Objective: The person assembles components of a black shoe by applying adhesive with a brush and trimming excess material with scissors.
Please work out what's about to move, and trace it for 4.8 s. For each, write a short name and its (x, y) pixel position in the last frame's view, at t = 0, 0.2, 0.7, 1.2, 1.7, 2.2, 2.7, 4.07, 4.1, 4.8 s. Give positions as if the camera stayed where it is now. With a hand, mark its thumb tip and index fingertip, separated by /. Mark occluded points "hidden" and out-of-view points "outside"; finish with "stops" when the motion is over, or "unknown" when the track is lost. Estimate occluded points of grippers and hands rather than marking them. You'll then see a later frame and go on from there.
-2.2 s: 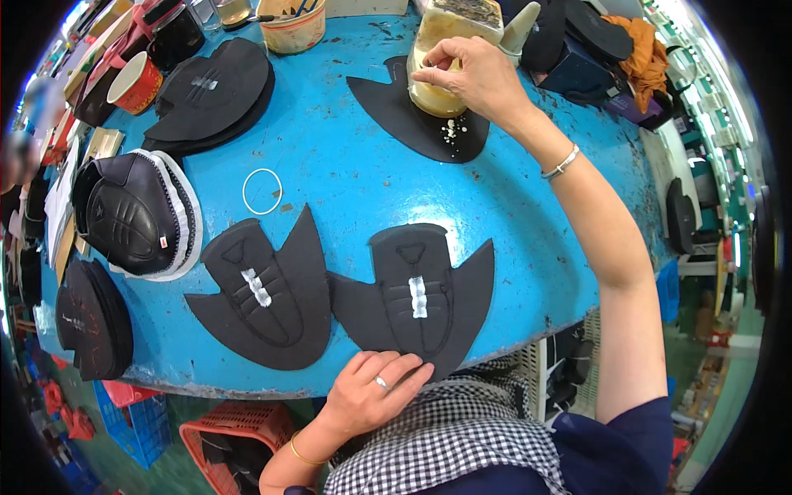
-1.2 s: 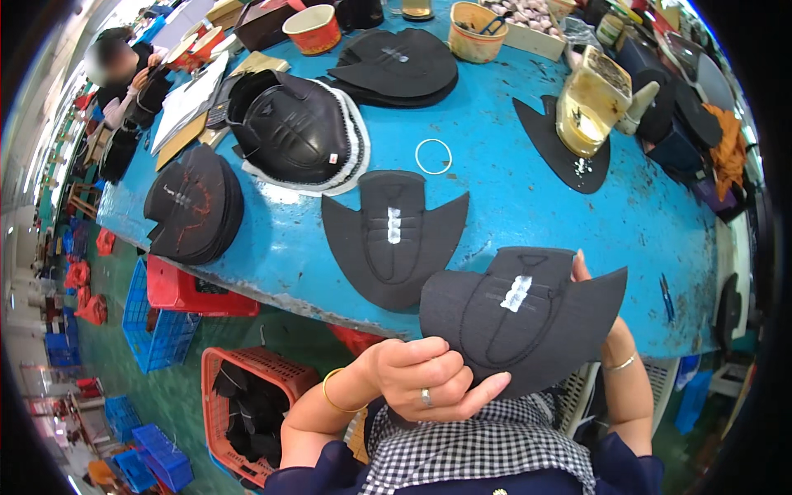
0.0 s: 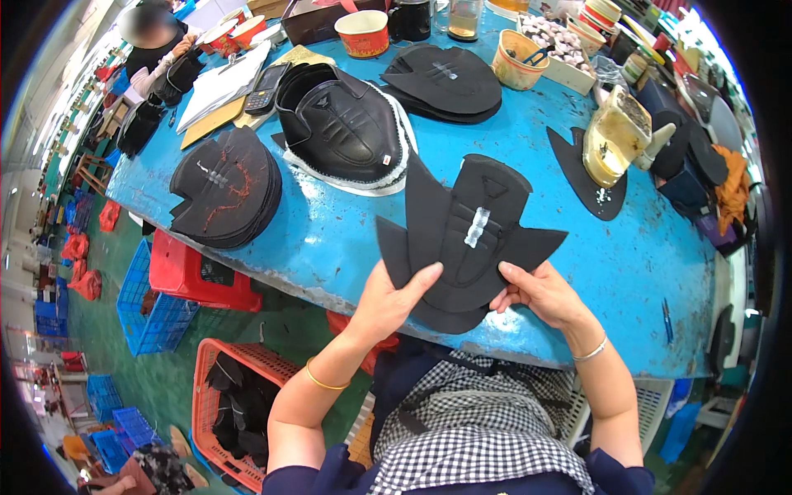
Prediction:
black shoe upper with white glue: (471, 241) (403, 161) (337, 104) (380, 134) (383, 126) (398, 152) (399, 141) stops
black shoe upper with white glue: (427, 291) (327, 169) (295, 87) (313, 100) stops
stack of black shoe uppers: (443, 82) (443, 82) (443, 82) (443, 82) (447, 66) (542, 152) (569, 289) (588, 303) (588, 303) (558, 285)
black fabric strip: hidden hidden hidden hidden hidden hidden hidden (571, 444) (571, 443) (469, 319)
left hand: (436, 265)/(437, 246) (363, 179)/(355, 157) (319, 135)/(259, 120) (385, 194)/(386, 160) (393, 191)/(389, 153) (386, 204)/(385, 154) (385, 200)/(381, 139) (562, 444)/(558, 447) (566, 439)/(559, 448) (474, 280)/(472, 275)
right hand: (505, 261)/(490, 264) (518, 255)/(498, 241) (510, 267)/(489, 256) (501, 102)/(495, 110) (469, 69)/(473, 74) (620, 126)/(598, 96) (557, 233)/(540, 200) (588, 435)/(576, 444) (587, 434)/(576, 440) (586, 266)/(594, 251)

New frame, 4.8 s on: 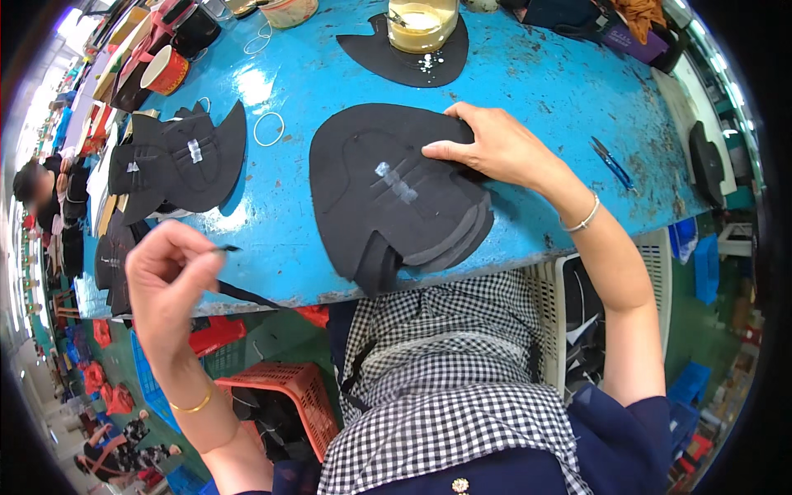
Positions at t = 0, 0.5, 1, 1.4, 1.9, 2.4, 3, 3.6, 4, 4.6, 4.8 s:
stack of black shoe uppers: (398, 189) (414, 239) stops
black fabric strip: (235, 291) (289, 271) (408, 220) (408, 221) (394, 203) (387, 193) (274, 217) (398, 230) (382, 218) (383, 212) (377, 201)
blue-handled thread snips: (611, 163) (611, 163) (608, 170) (452, 251) (434, 224) (436, 203) (441, 185) (586, 183) (459, 261) (428, 209) (433, 202)
black stitched shoe upper: hidden (428, 225) (428, 225) (428, 225) (428, 225) (428, 225) (401, 211) (502, 148) stops
left hand: (220, 255)/(211, 253) (384, 233)/(379, 226) (412, 237)/(407, 230) (414, 240)/(406, 228) (393, 216)/(389, 203) (393, 208)/(389, 196) (324, 145)/(331, 138) (405, 247)/(403, 238) (392, 231)/(381, 219) (381, 227)/(382, 216) (377, 215)/(375, 204)
right hand: (431, 150)/(453, 125) (567, 152)/(574, 132) (598, 175)/(604, 176) (473, 249)/(471, 235) (454, 226)/(453, 212) (434, 214)/(450, 196) (456, 211)/(452, 193) (577, 192)/(573, 178) (473, 248)/(472, 235) (429, 222)/(438, 197) (438, 222)/(444, 196)

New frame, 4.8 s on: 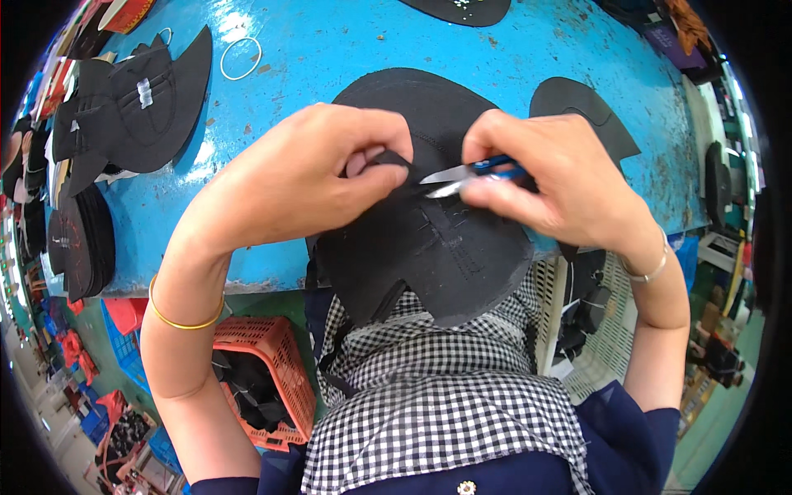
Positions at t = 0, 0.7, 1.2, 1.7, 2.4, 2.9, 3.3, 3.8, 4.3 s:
black fabric strip: (390, 160) (254, 183) (406, 193) (423, 195) (410, 172) (315, 235) (254, 217) (426, 192) (406, 176)
blue-handled thread snips: (470, 173) (381, 255) (673, 176) (506, 232) (486, 168) (419, 266) (559, 206) (654, 159) (500, 228)
black stitched shoe upper: (427, 204) (432, 175) (596, 140) (592, 120) (592, 120) (592, 120) hidden hidden hidden
black stitched shoe upper: hidden hidden (458, 195) (458, 195) (458, 195) (424, 189) (516, 119) (591, 134) (591, 134)
left hand: (389, 180)/(387, 164) outside (435, 229)/(428, 219) (430, 212)/(417, 192) (404, 184)/(403, 167) (395, 116)/(394, 108) (325, 65)/(326, 58) (436, 215)/(432, 207) (413, 192)/(403, 172)
right hand: (475, 201)/(487, 167) (425, 248)/(430, 229) (672, 173)/(658, 160) (515, 227)/(519, 214) (484, 191)/(501, 162) (470, 256)/(461, 228) (551, 189)/(547, 149) (647, 172)/(639, 151) (513, 221)/(519, 208)

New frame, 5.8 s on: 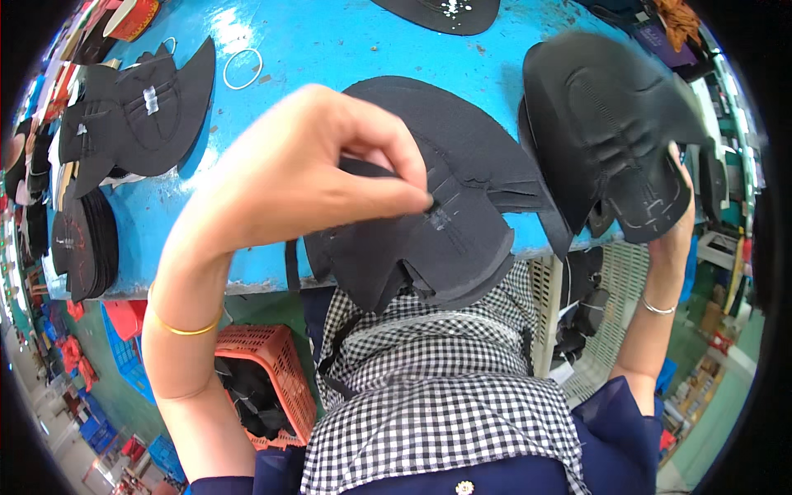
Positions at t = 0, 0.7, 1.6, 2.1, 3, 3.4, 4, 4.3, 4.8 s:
black fabric strip: (365, 168) (378, 174) (371, 156) (227, 209) (403, 173) (405, 178) (385, 159) (382, 151) (372, 137)
blue-handled thread snips: hidden (462, 222) (451, 161) (383, 243) (520, 191) (474, 202) (463, 191) (432, 174) (447, 151)
black stitched shoe upper: (606, 130) (578, 118) (578, 118) (578, 118) hidden hidden hidden hidden hidden
black stitched shoe upper: (433, 198) (433, 198) (433, 198) (408, 180) (567, 113) stops
left hand: (405, 200)/(396, 195) (395, 189)/(376, 175) (383, 168)/(374, 160) (238, 34)/(256, 16) (408, 191)/(404, 183) (414, 199)/(411, 191) (393, 174)/(375, 151) (383, 167)/(378, 150) (381, 149)/(376, 136)
right hand: (679, 167)/(665, 141) (485, 215)/(486, 202) (455, 178)/(473, 150) (428, 226)/(425, 215) (521, 191)/(520, 183) (481, 206)/(487, 192) (475, 196)/(477, 178) (458, 175)/(458, 156) (447, 161)/(464, 140)

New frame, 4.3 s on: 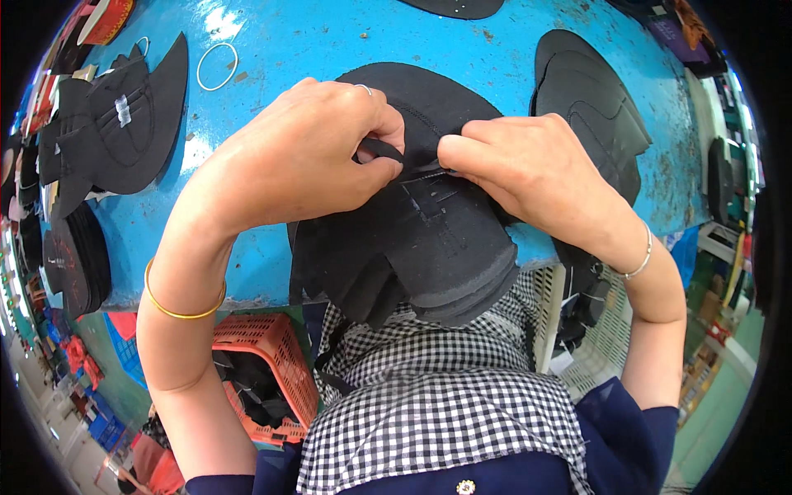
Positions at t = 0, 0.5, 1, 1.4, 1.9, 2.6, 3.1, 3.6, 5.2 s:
black fabric strip: (380, 148) (368, 134) (218, 230) (400, 197) (385, 168) (380, 160) (248, 229) (272, 254) (255, 306)
blue-handled thread snips: (436, 174) (454, 151) (379, 205) (684, 168) (457, 219) (447, 165) (383, 259) hidden (677, 132)
black stitched shoe upper: (415, 196) (415, 196) (398, 176) (583, 133) stops
black stitched shoe upper: hidden hidden hidden (421, 200) (421, 200) (421, 200) (403, 185) (649, 123) (642, 172)
left hand: (382, 166)/(375, 147) (379, 148)/(373, 133) (179, 65)/(215, 33) (420, 217)/(416, 210) (395, 178)/(382, 157) (387, 177)/(382, 159) (296, 67)/(311, 62) (377, 101)/(352, 113) (208, 247)/(187, 244)
right hand: (463, 175)/(465, 156) (453, 163)/(472, 139) (397, 205)/(419, 188) (677, 166)/(666, 153) (482, 216)/(486, 202) (447, 182)/(466, 152) (433, 247)/(422, 219) (701, 170)/(684, 125) (667, 120)/(672, 122)

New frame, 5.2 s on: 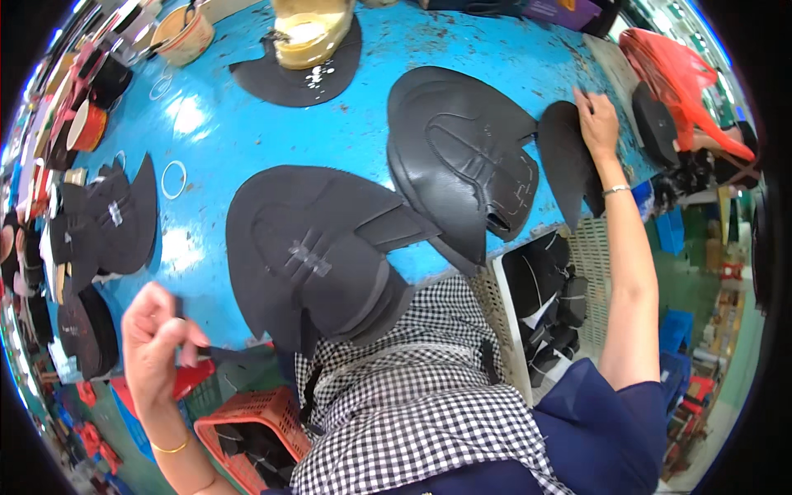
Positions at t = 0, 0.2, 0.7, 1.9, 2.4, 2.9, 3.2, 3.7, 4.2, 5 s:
black fabric strip: (217, 353) (140, 351) (292, 258) (281, 239) (208, 294) (218, 253) (284, 249) (296, 257) (284, 243) (230, 307)
blue-handled thread snips: (587, 101) (604, 72) (473, 83) (326, 224) (317, 314) (507, 184) (580, 130) (376, 225) (346, 252) (309, 301)
black stitched shoe upper: (567, 158) (586, 166) (467, 151) (467, 151) (467, 151) hidden hidden hidden hidden hidden
black stitched shoe upper: (312, 251) (312, 251) (312, 251) (312, 251) (304, 254) (442, 125) (412, 153) stops
black stitched shoe upper: hidden hidden hidden hidden hidden (315, 261) (315, 261) (315, 261) (315, 261) (292, 260)
left hand: (180, 313)/(166, 311) (96, 308)/(99, 310) (309, 274)/(305, 266) (287, 253)/(284, 242) (239, 204)/(244, 204) (261, 262)/(254, 257) (302, 269)/(298, 262) (309, 272)/(304, 262) (287, 256)/(278, 244) (248, 232)/(248, 224)
right hand: (571, 96)/(580, 95) (591, 64)/(584, 86) (471, 90)/(464, 90) (330, 238)/(342, 206) (344, 288)/(322, 262) (535, 122)/(512, 101) (577, 135)/(560, 126) (378, 232)/(372, 219) (361, 255)/(353, 242) (333, 284)/(317, 268)

